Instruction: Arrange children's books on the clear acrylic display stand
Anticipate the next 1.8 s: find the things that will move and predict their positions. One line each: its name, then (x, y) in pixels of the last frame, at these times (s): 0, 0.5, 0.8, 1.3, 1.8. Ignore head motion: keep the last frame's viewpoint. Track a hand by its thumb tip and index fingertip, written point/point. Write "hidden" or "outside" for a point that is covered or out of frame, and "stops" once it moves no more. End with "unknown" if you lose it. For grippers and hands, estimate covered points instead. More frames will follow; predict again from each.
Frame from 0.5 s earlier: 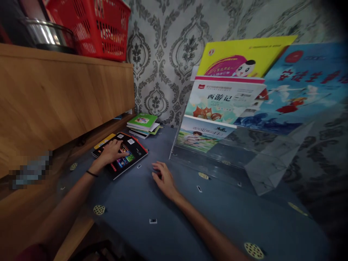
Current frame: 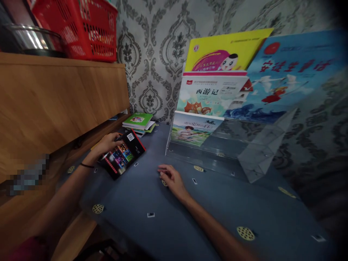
red and black folk culture book: (122, 154) (146, 184) (149, 183) (148, 183) (146, 183)
left hand: (122, 141)/(121, 141) (147, 201)/(152, 201) (145, 197)/(149, 197) (126, 187)/(136, 184) (130, 181)/(131, 169)
right hand: (160, 172)/(157, 168) (168, 168)/(166, 164) (171, 180)/(171, 166) (168, 184)/(169, 192) (123, 173)/(121, 164)

